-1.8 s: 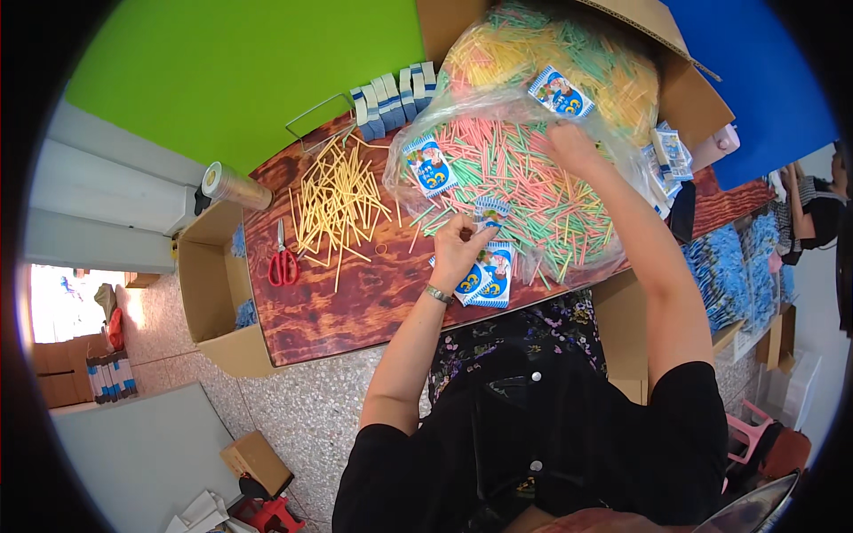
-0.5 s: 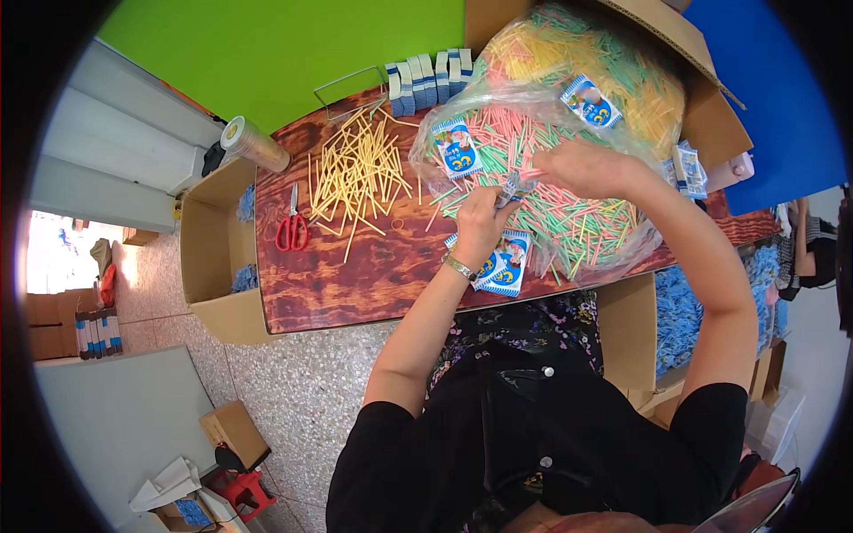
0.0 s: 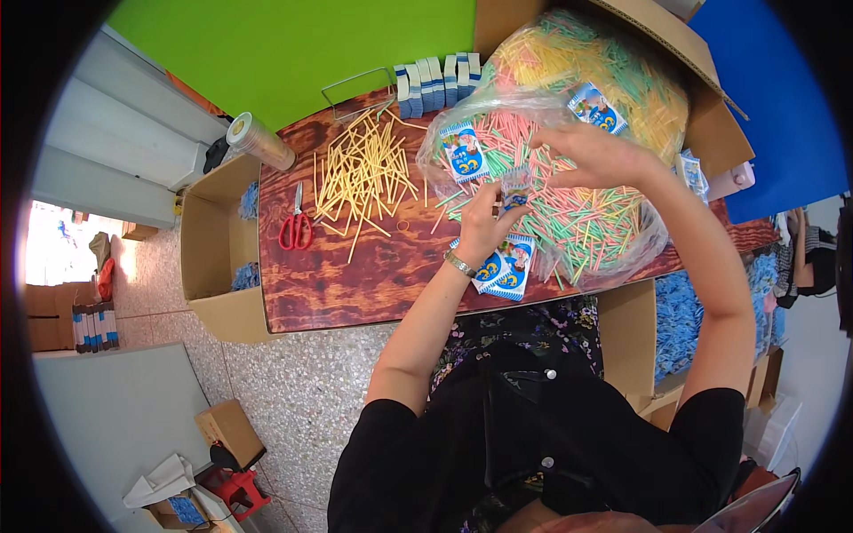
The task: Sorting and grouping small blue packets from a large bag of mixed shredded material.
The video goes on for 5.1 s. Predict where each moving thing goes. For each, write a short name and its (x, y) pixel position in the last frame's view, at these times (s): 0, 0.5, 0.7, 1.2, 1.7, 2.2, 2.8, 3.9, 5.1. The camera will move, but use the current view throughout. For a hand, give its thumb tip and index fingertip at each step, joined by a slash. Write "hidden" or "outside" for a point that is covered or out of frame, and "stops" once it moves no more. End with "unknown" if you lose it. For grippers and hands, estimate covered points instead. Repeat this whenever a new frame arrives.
blue and white candy packet: (514, 192) (462, 155) stops
blue and white candy packet: (485, 266) (485, 266) (477, 258) (503, 216) (531, 213) (541, 214) (518, 218) (511, 218) (508, 211)
blue and white candy packet: hidden hidden hidden hidden (516, 210) (500, 207) (510, 190) stops
bunch of pastel candy sticks: hidden hidden hidden hidden hidden hidden hidden (580, 141) (581, 185)
left hand: (528, 212)/(510, 187) (456, 159)/(448, 172) (455, 152)/(443, 159) (499, 225)/(500, 224) (524, 223)/(524, 224) (497, 206)/(496, 190) (520, 227)/(513, 228) (513, 219)/(509, 212) (508, 220)/(504, 211)
right hand: (547, 183)/(540, 153) (491, 186)/(496, 179) (479, 246)/(485, 225) (512, 208)/(511, 198) (545, 205)/(539, 188) (556, 202)/(549, 188) (571, 171)/(570, 161) (578, 157)/(577, 141) (586, 191)/(593, 188)

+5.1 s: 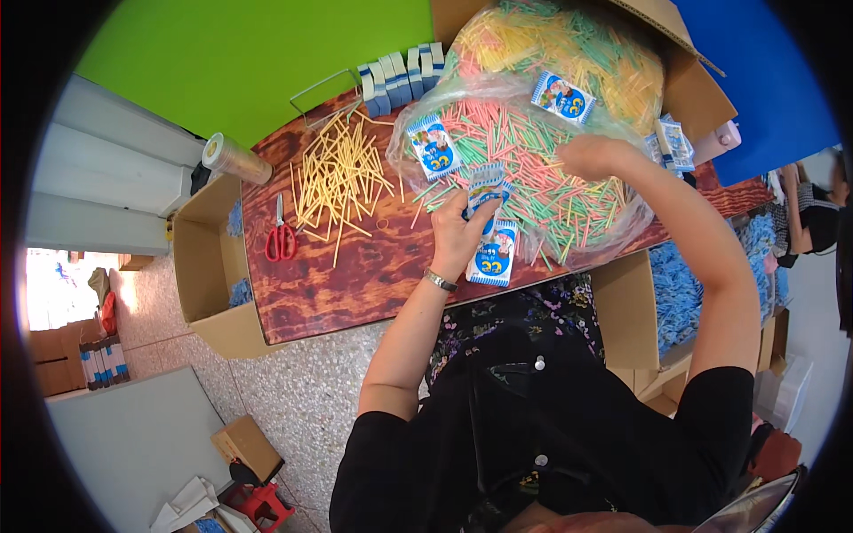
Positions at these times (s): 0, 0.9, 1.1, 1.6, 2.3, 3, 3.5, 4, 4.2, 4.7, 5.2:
blue and white candy packet: (485, 197) (495, 188) (495, 188) (500, 188) (454, 153) (443, 164) stops
blue and white candy packet: (485, 175) (485, 175) (485, 175) (485, 175) (435, 207) (491, 205) (493, 202) (492, 196) (494, 192) (502, 185) (495, 186)
bunch of pastel candy sticks: (560, 163) (537, 157) (522, 165) (515, 177) hidden hidden hidden hidden hidden hidden hidden
bunch of pastel candy sticks: hidden hidden hidden hidden hidden hidden hidden hidden (552, 133) (566, 160) (537, 164)
left hand: (487, 207)/(482, 197) (499, 203)/(484, 196) (500, 201)/(484, 193) (504, 200)/(492, 188) (453, 213)/(448, 200) (489, 219)/(477, 223) (492, 215)/(480, 221) (491, 207)/(478, 214) (492, 205)/(480, 208) (499, 197)/(485, 199) (499, 196)/(479, 200)
right hand: (566, 168)/(573, 165) (546, 172)/(552, 164) (529, 184)/(542, 176) (539, 191)/(541, 167) (477, 135)/(472, 129) (504, 195)/(497, 186) (534, 145)/(548, 141) (538, 139)/(549, 138) (552, 141)/(559, 141) (560, 162)/(564, 170) (564, 176)/(569, 163)

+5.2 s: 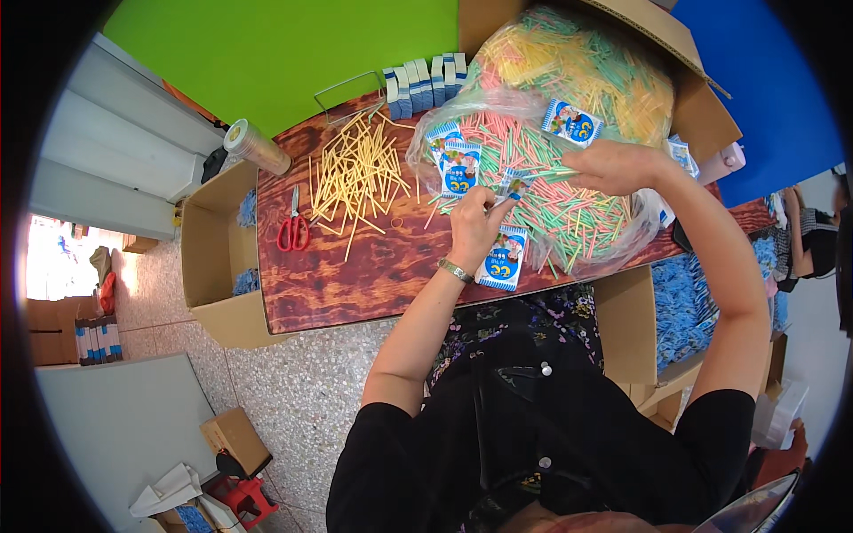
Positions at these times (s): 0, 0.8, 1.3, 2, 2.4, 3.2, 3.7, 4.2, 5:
blue and white candy packet: (508, 192) (510, 194) (515, 196) (514, 198) (518, 189) (452, 168) (451, 175) (457, 164) (459, 177)
blue and white candy packet: (572, 123) (572, 123) (572, 123) (572, 123) (572, 123) (572, 123) (558, 120) (681, 154) (685, 155)
left hand: (511, 203)/(491, 205) (499, 207)/(493, 202) (506, 208)/(500, 200) (521, 206)/(506, 196) (514, 201)/(505, 194) (456, 193)/(456, 188) (456, 194)/(432, 171) (464, 188)/(426, 153) (496, 253)/(478, 217)
right hand: (574, 186)/(579, 174) (578, 180)/(587, 171) (564, 190)/(569, 177) (576, 177)/(575, 175) (558, 181)/(528, 143) (500, 155)/(480, 123) (567, 129)/(568, 103) (692, 147)/(699, 143) (514, 238)/(515, 227)

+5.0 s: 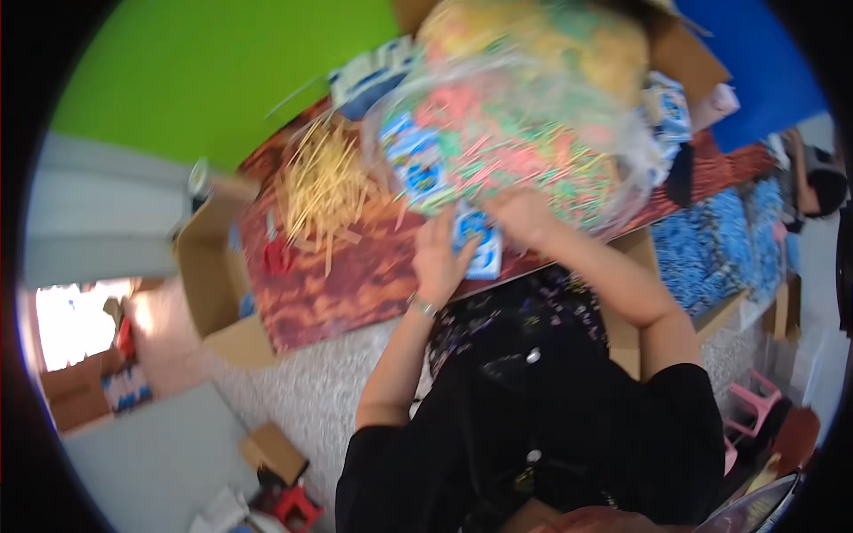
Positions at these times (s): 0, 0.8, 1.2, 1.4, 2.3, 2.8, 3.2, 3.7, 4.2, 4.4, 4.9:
blue and white candy packet: (472, 235) (398, 268) (388, 283) (384, 280) (467, 225) (481, 212) (484, 214) (488, 215) stops
blue and white candy packet: hidden (484, 215) (517, 217) (516, 222) (491, 209) hidden hidden hidden hidden hidden hidden
bunch of pink candy sticks: hidden hidden hidden hidden hidden hidden hidden hidden (523, 157) (521, 156) (527, 114)
left hand: (475, 241)/(449, 207) (489, 230)/(479, 226) (512, 228)/(500, 225) (516, 233)/(501, 228) (474, 231)/(477, 219) (488, 219)/(489, 212) (488, 220)/(485, 212) (493, 220)/(487, 223) stops
right hand: (493, 220)/(491, 209) (510, 213)/(501, 199) (389, 280)/(378, 253) (385, 271)/(375, 254) (535, 179)/(529, 158) (589, 125)/(575, 114) (573, 136)/(565, 129) (542, 167)/(539, 141) (529, 171)/(534, 147) (528, 168)/(532, 148) (529, 131)/(530, 125)

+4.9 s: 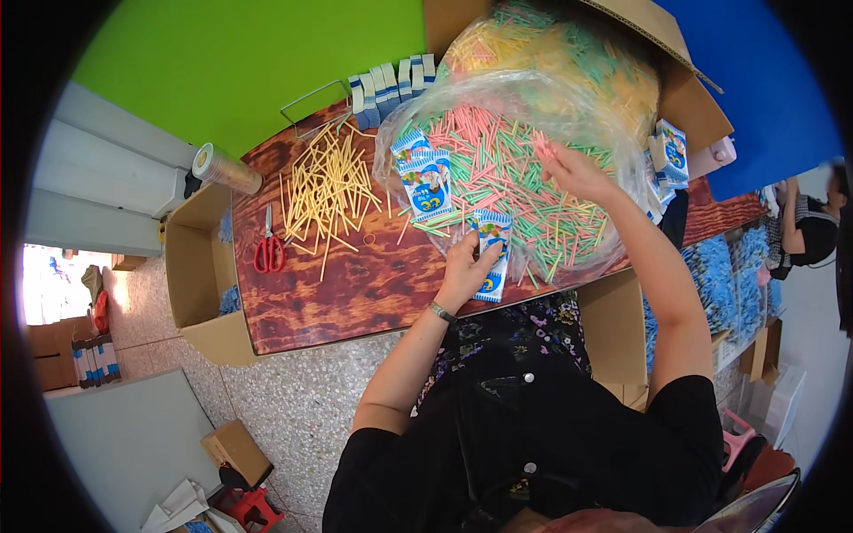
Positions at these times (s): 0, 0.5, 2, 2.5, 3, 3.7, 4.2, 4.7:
blue and white candy packet: (493, 237) (495, 235) (500, 222) (495, 223) (500, 224) (509, 198) (495, 193) (450, 199)
bunch of pink candy sticks: (542, 147) (553, 146) (529, 177) (518, 201) (522, 210) (518, 184) hidden hidden
left hand: (499, 246)/(489, 249) (500, 243)/(489, 248) (502, 232)/(483, 223) (498, 230)/(484, 219) (497, 235)/(491, 218) (513, 211)/(501, 192) (492, 198)/(489, 191) (440, 196)/(456, 200)
right hand: (542, 164)/(543, 158) (548, 153)/(549, 167) (527, 185)/(543, 191) (526, 216)/(552, 215) (538, 221)/(553, 207) (549, 182)/(525, 139) (507, 170)/(503, 155) (465, 176)/(447, 149)

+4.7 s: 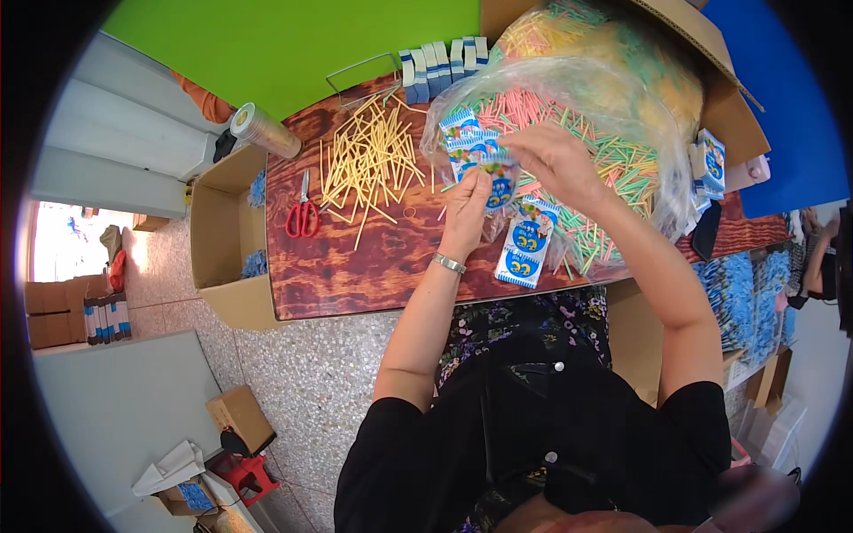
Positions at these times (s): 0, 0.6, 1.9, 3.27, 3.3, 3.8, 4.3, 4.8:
blue and white candy packet: (496, 179) (475, 180) stops
blue and white candy packet: (532, 228) (532, 226) (539, 225) (539, 224) (540, 225) (533, 213) stops
bunch of pastel candy sticks: hidden hidden (563, 137) (592, 130) (593, 131) (598, 166) (611, 171) (564, 198)
left hand: (485, 174)/(500, 180) (463, 170)/(463, 171) (543, 238)/(524, 240) (542, 237)/(525, 237) (542, 237)/(525, 237) (537, 228)/(520, 229) (536, 225)/(521, 223) (529, 219)/(523, 215)
right hand: (514, 156)/(498, 129) (543, 208)/(552, 194) (551, 149)/(569, 155) (584, 137)/(575, 143) (588, 135)/(577, 142) (601, 181)/(604, 178) (614, 185)/(617, 184) (572, 211)/(589, 208)

